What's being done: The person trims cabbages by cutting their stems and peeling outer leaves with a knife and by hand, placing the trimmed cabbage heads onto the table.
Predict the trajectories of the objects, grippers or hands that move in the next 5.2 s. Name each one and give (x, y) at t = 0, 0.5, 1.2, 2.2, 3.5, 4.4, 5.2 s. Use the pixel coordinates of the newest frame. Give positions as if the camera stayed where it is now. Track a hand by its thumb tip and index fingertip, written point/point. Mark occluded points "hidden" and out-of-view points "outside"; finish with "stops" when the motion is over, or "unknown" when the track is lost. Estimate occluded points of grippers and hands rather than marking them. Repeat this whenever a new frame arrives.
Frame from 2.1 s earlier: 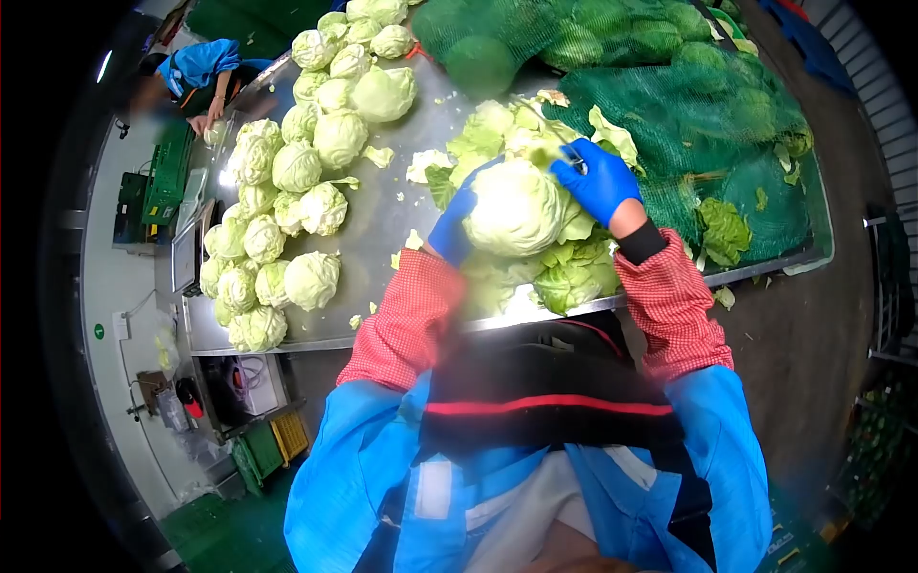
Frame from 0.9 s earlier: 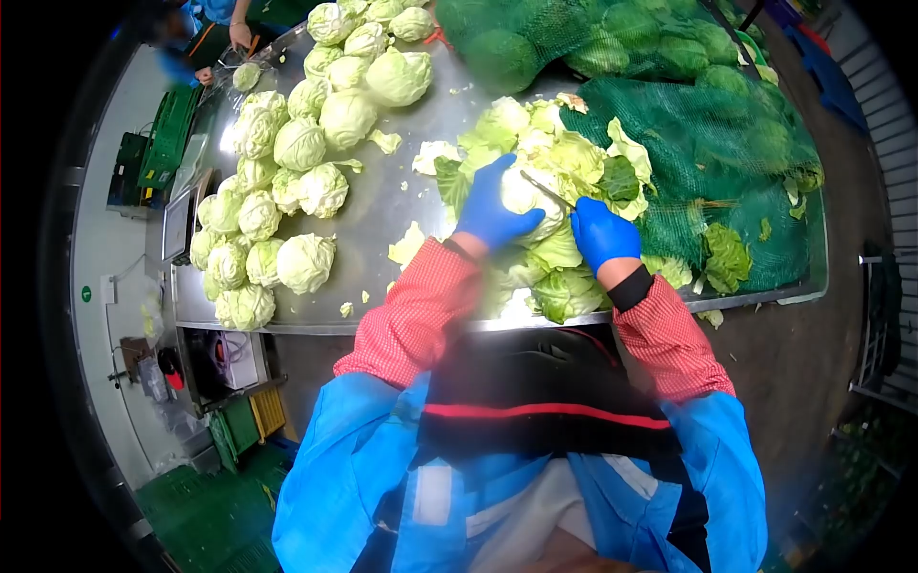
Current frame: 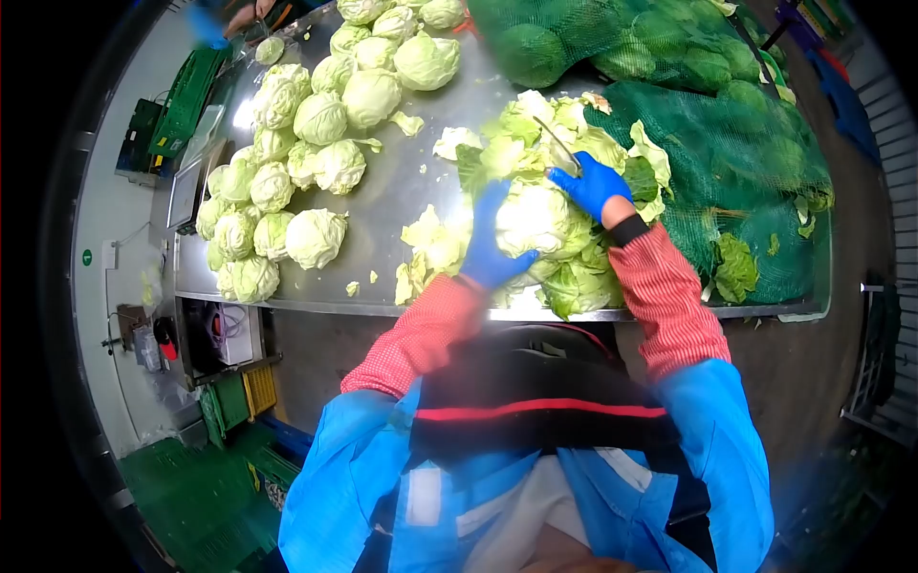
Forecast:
pale green cabbage: (531, 219) (520, 205) (509, 165) (507, 183) (493, 177) (526, 165) (434, 192)
curved knife: (562, 148) (610, 171) (616, 143) (619, 151) (583, 176) (577, 195) (529, 157)
left hand: (539, 249)/(507, 186) (508, 215)/(490, 163) (461, 165)/(506, 151) (471, 171)/(498, 156) (435, 169)/(496, 157) (474, 178)/(480, 152) (394, 182)/(423, 169)
right hand: (552, 178)/(573, 161) (602, 204)/(608, 184) (591, 178)/(613, 146) (593, 194)/(598, 157) (573, 179)/(573, 169) (571, 164)/(554, 190) (529, 200)/(520, 185)

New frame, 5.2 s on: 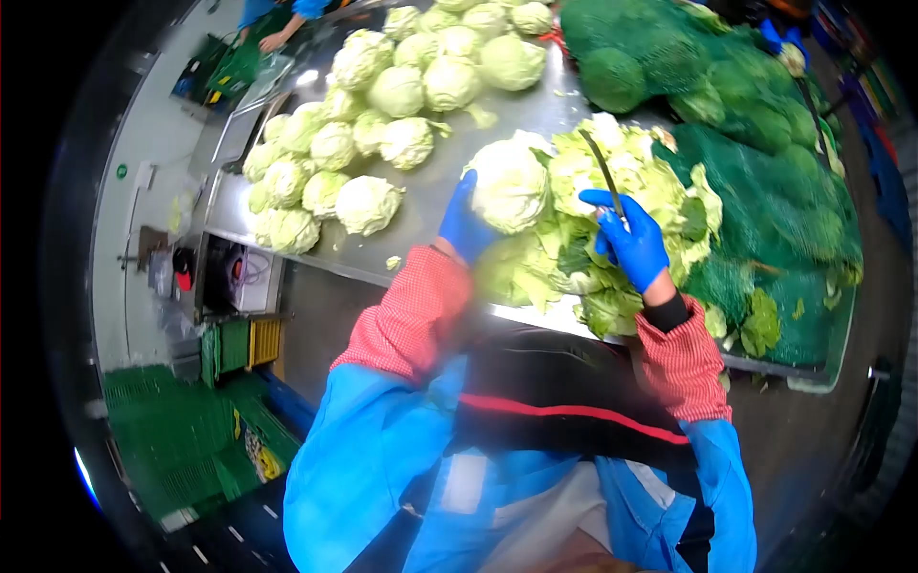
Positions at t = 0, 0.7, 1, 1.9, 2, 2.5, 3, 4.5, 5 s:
pale green cabbage: (506, 186) (420, 175) (446, 84) (454, 29) stops
pale green cabbage: hidden hidden hidden hidden hidden (859, 238) (836, 240) (718, 208) (725, 212)
curved knife: (607, 175) (621, 201) (617, 204) (619, 230) (629, 232) (840, 318) (837, 273) (703, 236) (690, 218)
left hand: (472, 167)/(499, 163) (422, 168)/(398, 146) (442, 83)/(414, 84) (470, 35)/(439, 19) (503, 28)/(480, 8) (802, 283)/(799, 279) (830, 221)/(824, 200) (689, 233)/(663, 165) (691, 247)/(679, 179)
right hand: (599, 214)/(592, 199) (612, 227)/(600, 226) (611, 227)/(601, 232) (616, 233)/(609, 239) (624, 234)/(616, 236) (827, 309)/(821, 295) (835, 274)/(826, 269) (704, 251)/(709, 235) (698, 233)/(698, 231)

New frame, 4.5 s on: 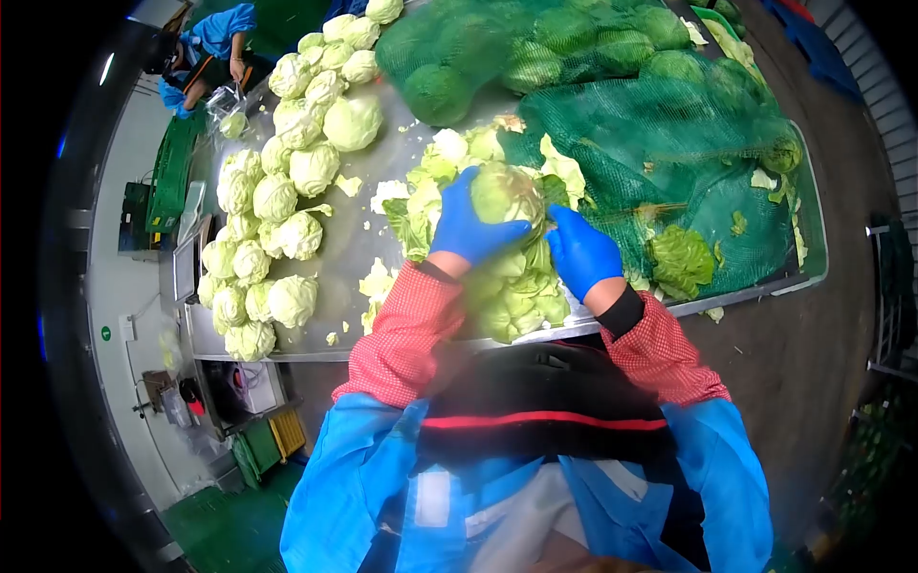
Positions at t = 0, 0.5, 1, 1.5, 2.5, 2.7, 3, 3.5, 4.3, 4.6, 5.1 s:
pale green cabbage: (506, 202) (520, 200) (477, 217) (451, 243) (479, 205) (475, 208) (453, 228) (454, 229) (485, 220) (486, 231) (473, 220)
curved knife: (546, 218) (531, 204) (518, 192) (536, 169) (531, 163) (527, 166) (521, 170) (511, 177) (518, 175) (547, 171) (518, 185)
left hand: (525, 224)/(476, 169) (544, 231)/(499, 174) (419, 212)/(388, 194) (475, 269)/(447, 198) (511, 219)/(462, 177) (510, 233)/(464, 177) (446, 232)/(429, 200) (437, 206)/(399, 196) (518, 231)/(462, 188) (506, 244)/(463, 192) (469, 209)/(432, 184)
right hand: (552, 232)/(555, 212) (565, 205)/(569, 201) (506, 219)/(521, 197) (529, 191)/(534, 190) (536, 185)/(542, 184) (500, 187)/(512, 169) (519, 190)/(525, 177) (504, 203)/(500, 196) (517, 199)/(526, 193) (547, 190)/(552, 183) (517, 207)/(526, 200)

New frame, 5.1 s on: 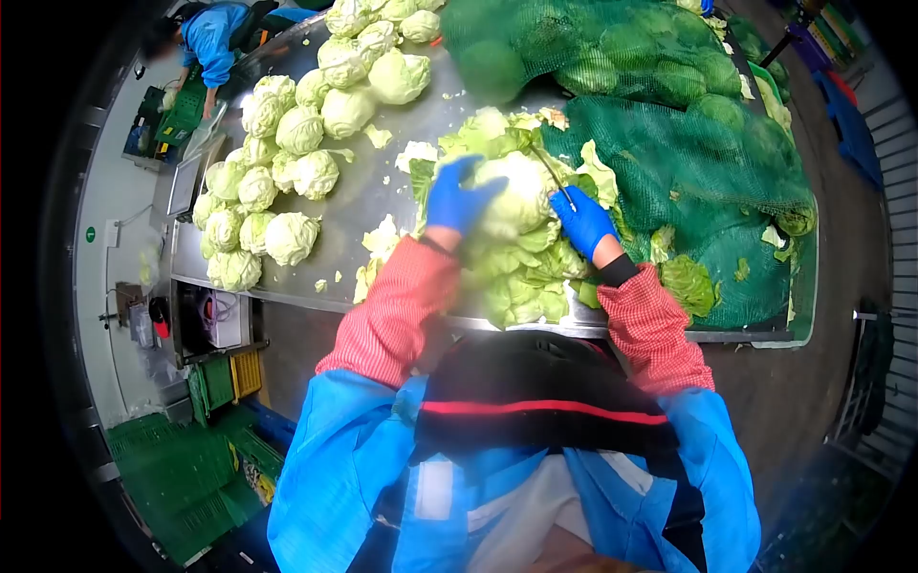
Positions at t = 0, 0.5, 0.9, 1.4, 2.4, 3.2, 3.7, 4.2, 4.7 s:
pale green cabbage: (514, 196) (527, 192) (519, 205) (464, 157) (529, 199) (481, 193) (509, 171) (521, 202) (527, 185)
curved knife: (555, 178) (542, 186) (545, 160) (538, 137) (548, 194) (554, 162) (558, 138) (535, 194) (547, 185)
left hand: (505, 187)/(473, 153) (547, 208)/(505, 154) (533, 226)/(499, 162) (434, 182)/(437, 152) (549, 212)/(508, 164) (452, 191)/(459, 176) (478, 217)/(452, 156) (537, 228)/(495, 158) (555, 212)/(502, 157)
right hand: (550, 198)/(557, 194) (568, 206)/(574, 204) (542, 175)/(554, 160) (536, 172)/(547, 155) (574, 219)/(576, 217) (566, 192)/(580, 191) (558, 159)/(537, 159) (555, 224)/(562, 221) (578, 206)/(580, 205)

